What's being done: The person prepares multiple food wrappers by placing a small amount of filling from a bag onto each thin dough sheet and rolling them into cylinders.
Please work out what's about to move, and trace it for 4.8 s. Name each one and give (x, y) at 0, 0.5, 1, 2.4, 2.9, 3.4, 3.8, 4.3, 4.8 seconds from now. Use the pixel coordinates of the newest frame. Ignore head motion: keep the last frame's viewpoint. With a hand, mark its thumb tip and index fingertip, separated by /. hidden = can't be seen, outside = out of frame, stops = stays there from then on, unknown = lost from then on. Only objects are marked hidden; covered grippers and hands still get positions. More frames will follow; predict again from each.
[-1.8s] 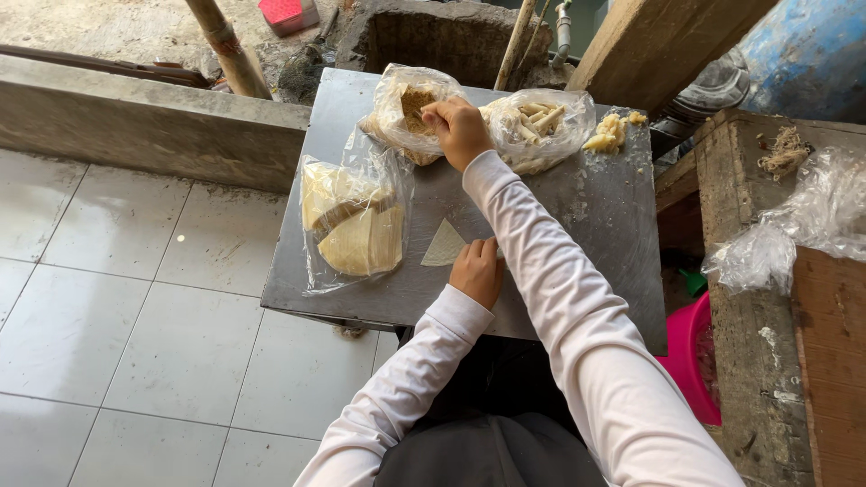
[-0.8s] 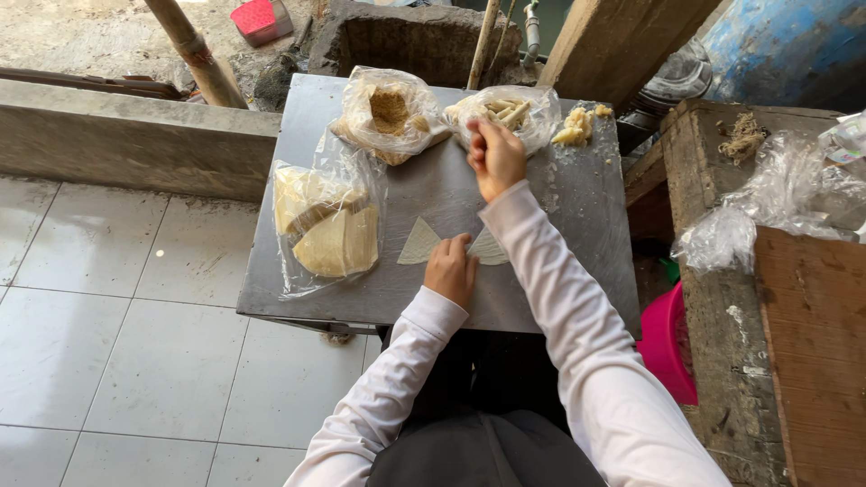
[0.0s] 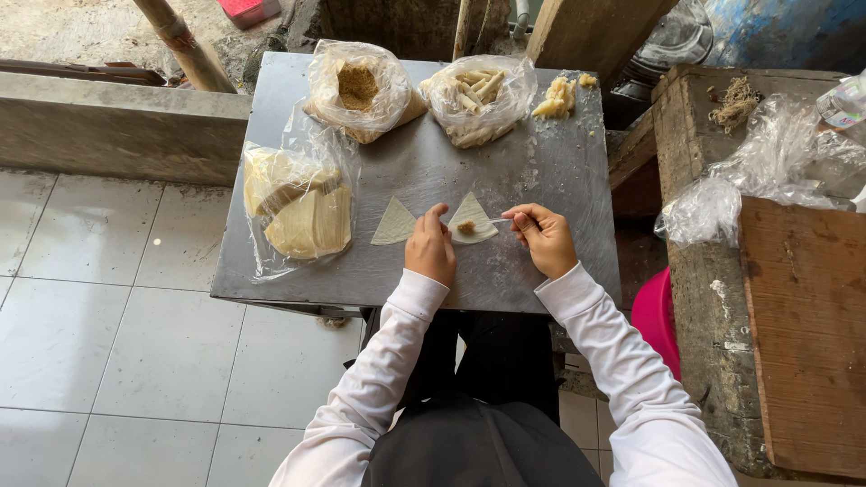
small clear plastic spoon: (484, 223) (469, 140) hidden hidden hidden hidden hidden hidden hidden
triangular dough sheet: (471, 221) (471, 221) (471, 221) (471, 205) (469, 206) (469, 206) (469, 203) (468, 197) (462, 188)
triangular dough sheet: (394, 225) (394, 225) (394, 225) (394, 225) (394, 225) (394, 225) (394, 225) (394, 225) (412, 225)
left hand: (444, 233)/(443, 207) (444, 233)/(445, 203) (458, 231)/(454, 204) (464, 225)/(473, 211) (468, 217)/(463, 190) (472, 214)/(458, 192) (471, 208)/(460, 193) (460, 195)/(444, 164) (407, 195)/(385, 168)
right hand: (516, 215)/(505, 216) (511, 144)/(491, 141) (404, 101)/(425, 54) (476, 235)/(478, 223) (473, 220)/(479, 210) (473, 218)/(484, 210) (474, 210)/(483, 205) (474, 196)/(483, 191) (469, 189)/(475, 174)

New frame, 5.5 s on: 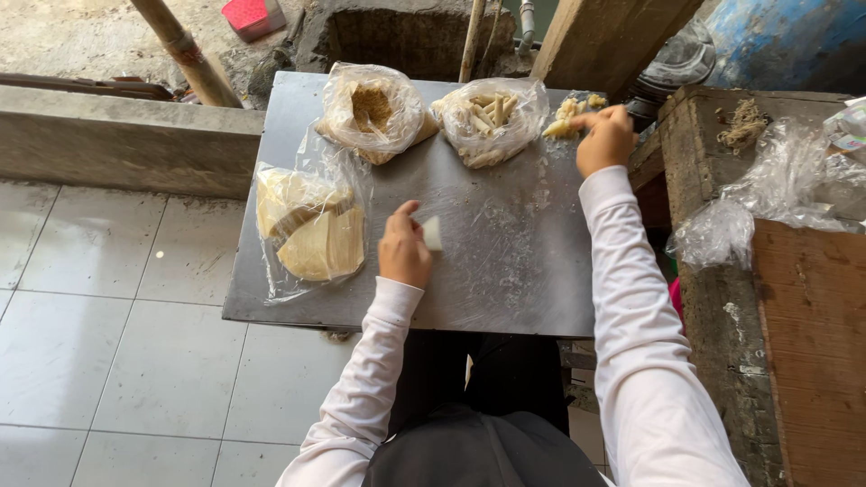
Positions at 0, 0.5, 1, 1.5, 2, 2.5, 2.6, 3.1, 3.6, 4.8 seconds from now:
small clear plastic spoon: hidden hidden hidden hidden hidden (374, 119) (375, 107) (386, 104) (402, 104) (494, 235)
triangular dough sheet: (430, 234) (479, 236) stops
left hand: (417, 229)/(412, 203) (469, 230)/(461, 204) (460, 240)/(455, 218) (459, 241)/(455, 222) (457, 242)/(452, 225) (459, 245)/(454, 237) (458, 245)/(453, 236) (457, 243)/(455, 226) (458, 244)/(452, 228) (458, 240)/(453, 218)
right hand: (588, 122)/(573, 124) (571, 148)/(558, 145) (507, 225)/(480, 217) (492, 229)/(475, 218) (444, 179)/(449, 133) (378, 119)/(378, 107) (381, 105)/(380, 96) (399, 105)/(397, 102) (437, 95)/(425, 96) (530, 226)/(521, 226)

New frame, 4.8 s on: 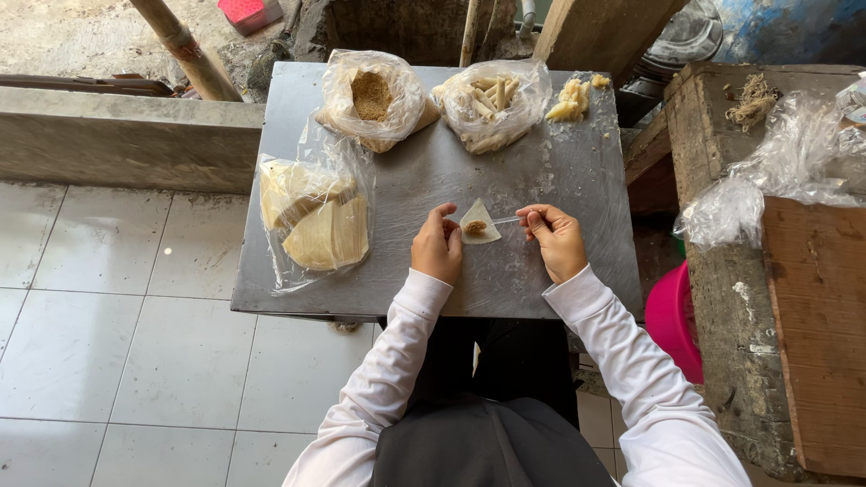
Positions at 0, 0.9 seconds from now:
small clear plastic spoon: (492, 223) (479, 175)
right hand: (529, 213)/(520, 214) (531, 164)/(517, 165)

